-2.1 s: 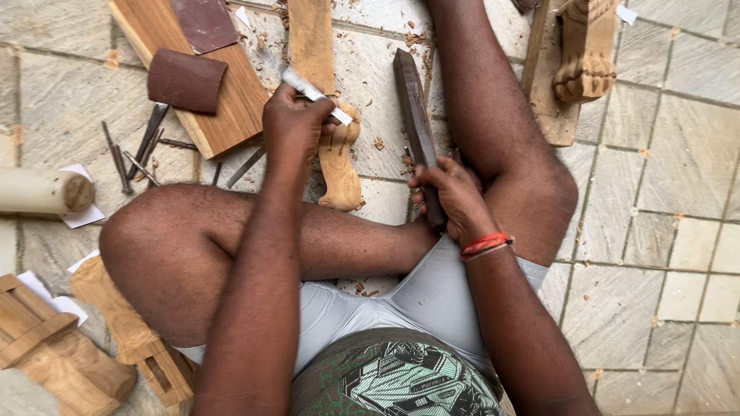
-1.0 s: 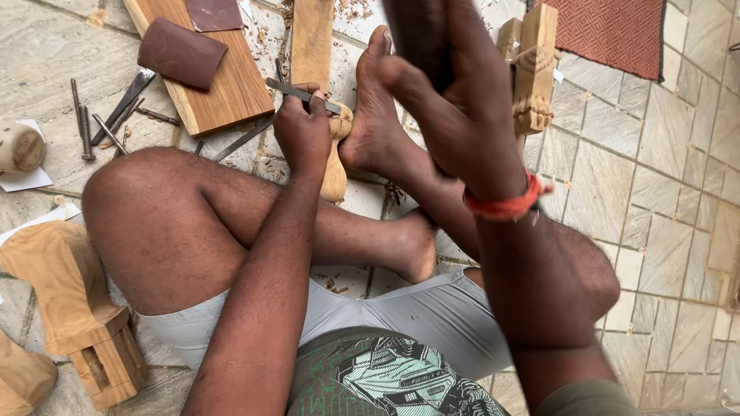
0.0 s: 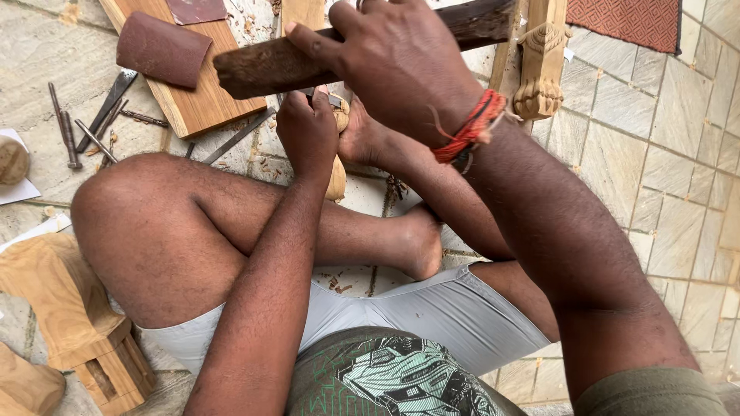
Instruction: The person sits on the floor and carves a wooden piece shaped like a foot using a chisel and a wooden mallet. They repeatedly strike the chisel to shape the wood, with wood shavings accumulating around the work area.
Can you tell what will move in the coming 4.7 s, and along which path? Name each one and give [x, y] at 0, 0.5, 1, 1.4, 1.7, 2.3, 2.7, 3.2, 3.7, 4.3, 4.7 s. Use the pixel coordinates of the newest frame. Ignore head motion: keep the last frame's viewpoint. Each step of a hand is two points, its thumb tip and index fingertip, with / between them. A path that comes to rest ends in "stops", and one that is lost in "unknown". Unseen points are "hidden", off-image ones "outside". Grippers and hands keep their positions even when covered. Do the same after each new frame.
dark wooden mallet stick: [358, 49] [380, 53] [385, 61] [362, 67] [347, 62] [316, 52] [320, 54] [310, 43] [400, 53] [482, 109] [484, 107]
flat steel chisel: [324, 98] [309, 96] [293, 94] [316, 106] [300, 98] [300, 94] [305, 98] [297, 96] [309, 87] [317, 90] [323, 91]
left hand: [321, 88]/[315, 99] [336, 95]/[334, 98] [311, 100]/[310, 90] [315, 100]/[306, 100] [317, 102]/[310, 95] [319, 99]/[308, 101] [321, 101]/[312, 99] [318, 101]/[309, 101] [332, 91]/[327, 83] [336, 94]/[332, 88] [339, 97]/[335, 92]
right hand: [311, 99]/[290, 21] [357, 69]/[315, 25] [395, 104]/[383, 18] [340, 107]/[299, 37] unknown

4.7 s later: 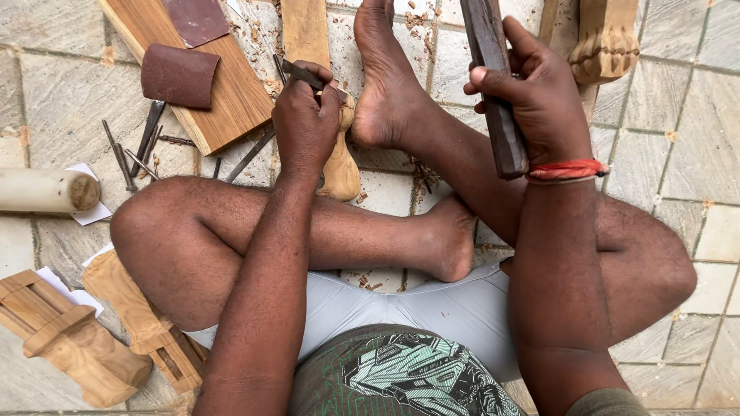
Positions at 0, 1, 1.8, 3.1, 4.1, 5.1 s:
dark wooden mallet stick: [494, 79] [409, 108] [496, 116] [492, 68] [481, 59] [495, 61]
flat steel chisel: [313, 81] [361, 105] [295, 75] [364, 67] [362, 66] [353, 67]
left hand: [332, 84]/[327, 79] [358, 112]/[360, 95] [310, 88]/[304, 68] [359, 81]/[361, 69] [355, 83]/[354, 75] [350, 77]/[348, 68]
right hand: [474, 74]/[503, 14] [419, 176]/[456, 113] [472, 145]/[517, 100] [471, 75]/[492, 15] [461, 91]/[488, 27] [467, 75]/[503, 16]

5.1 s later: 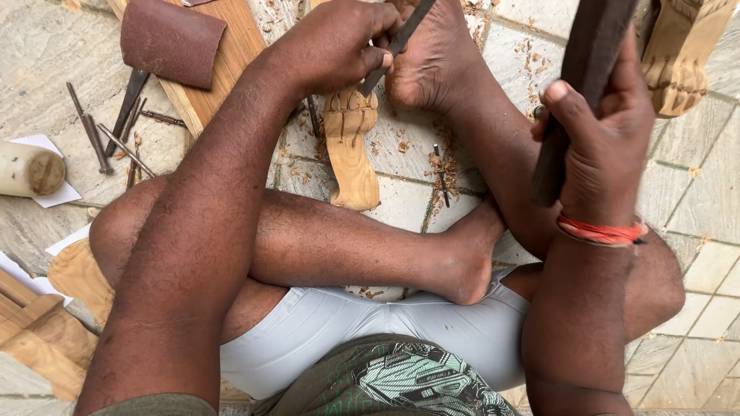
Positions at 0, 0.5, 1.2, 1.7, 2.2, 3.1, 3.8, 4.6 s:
dark wooden mallet stick: [582, 81] [503, 61] [498, 55] [540, 59] [540, 75] [534, 96] [586, 111] [462, 87]
flat steel chisel: [398, 44] [403, 45] [402, 41] [398, 42] [345, 48] [362, 49] [364, 64] [339, 15]
left hand: [392, 57]/[390, 43] [393, 58]/[395, 41] [389, 58]/[388, 42] [387, 62]/[385, 49] [349, 64]/[351, 55] [364, 68]/[362, 51] [354, 81]/[365, 69] [355, 39]/[351, 23]
right hand: [546, 93]/[606, 23] [503, 117]/[538, 29] [503, 120]/[527, 21] [520, 116]/[548, 34] [518, 138]/[561, 50] [505, 153]/[551, 74] [486, 188]/[614, 129] [433, 186]/[500, 115]

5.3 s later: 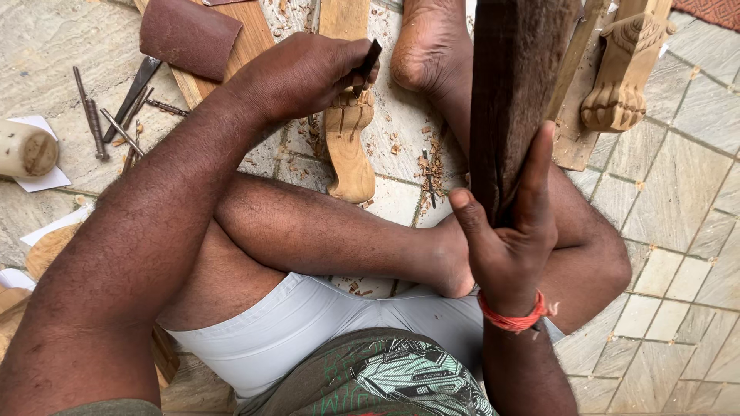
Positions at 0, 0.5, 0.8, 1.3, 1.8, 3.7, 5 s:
dark wooden mallet stick: [515, 98] [506, 124] [539, 147] [528, 153] [516, 150] hidden [537, 13]
flat steel chisel: [367, 67] [319, 12] [254, 23] [258, 44] [261, 37] stops
narrow steel chisel: [270, 135] [270, 135] [270, 135] [298, 92] [331, 43] [375, 27] [375, 42]
left hand: [362, 82]/[367, 69] [316, 29]/[314, 1] [236, 45]/[229, 29] [278, 129]/[276, 122] [333, 58]/[323, 51] [372, 62]/[364, 35] [382, 58]/[378, 32]
right hand: [446, 186]/[531, 125] [479, 180]/[522, 122] [518, 178]/[542, 138] [508, 185]/[539, 141] [498, 187]/[528, 141] unknown

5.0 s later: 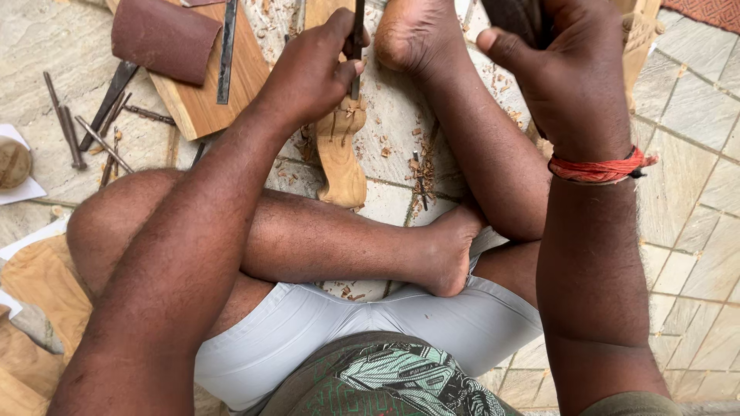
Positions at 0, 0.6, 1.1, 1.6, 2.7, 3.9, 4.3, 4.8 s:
dark wooden mallet stick: [515, 17] [476, 24] [510, 72] [492, 124] [525, 135] [533, 190] [573, 191] [556, 197]
flat steel chisel: [227, 50] [227, 50] [227, 50] [227, 50] [227, 50] hidden outside [478, 84]
narrow steel chisel: [356, 49] [368, 53] [357, 61] [322, 29] [393, 134] hidden hidden [262, 78]
small carved wooden foot: [341, 151] [341, 151] [341, 151] [341, 151] [390, 139] [369, 141] stops
left hand: [364, 64]/[359, 38] [367, 74]/[358, 52] [359, 89]/[352, 77] [331, 50]/[324, 34] [387, 154]/[356, 138] [246, 13]/outside outside [434, 63]/[445, 50]
right hand: [482, 41]/[498, 9] [481, 60]/[505, 41] [487, 111]/[524, 32] [484, 178]/[500, 129] [520, 160]/[515, 128] [519, 218]/[537, 174] [554, 231]/[569, 178] [543, 225]/[553, 187]

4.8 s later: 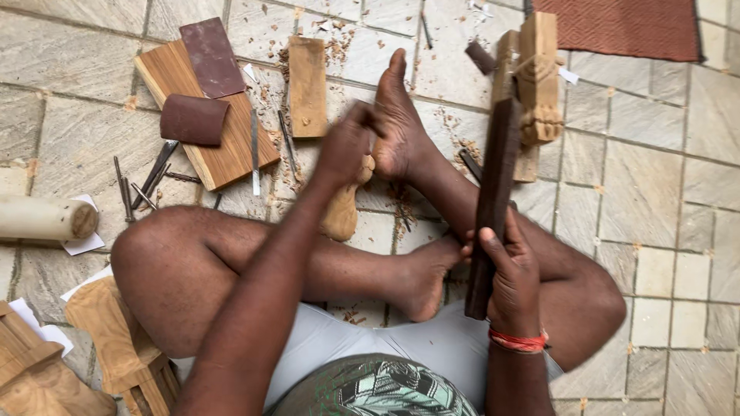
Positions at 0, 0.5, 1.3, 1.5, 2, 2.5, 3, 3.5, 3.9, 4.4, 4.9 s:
dark wooden mallet stick: [493, 208] [495, 191] [470, 162] [450, 165] [427, 166] [471, 176] [454, 184] [325, 244] [326, 275] [357, 237] [347, 245]
flat steel chisel: [370, 125] [387, 143] [373, 134] [370, 135] [360, 133] [319, 107] [271, 190] [290, 187] [280, 198] [288, 180] [284, 186]
left hand: [374, 124]/[382, 115] [416, 143]/[413, 142] [398, 128]/[396, 124] [395, 123]/[394, 126] [383, 119]/[382, 130] [326, 105]/[335, 114] [273, 171]/[275, 170] [289, 180]/[294, 172] [291, 178]/[294, 165] [292, 169]/[295, 156] [293, 165]/[297, 151]
right hand: [485, 232]/[491, 202] [484, 217]/[491, 192] [440, 205]/[479, 169] [429, 207]/[464, 167] [420, 215]/[447, 169] [456, 215]/[480, 178] [442, 220]/[469, 180] [373, 261]/[367, 223] [358, 282]/[314, 263] [382, 257]/[334, 230] [376, 260]/[325, 240]

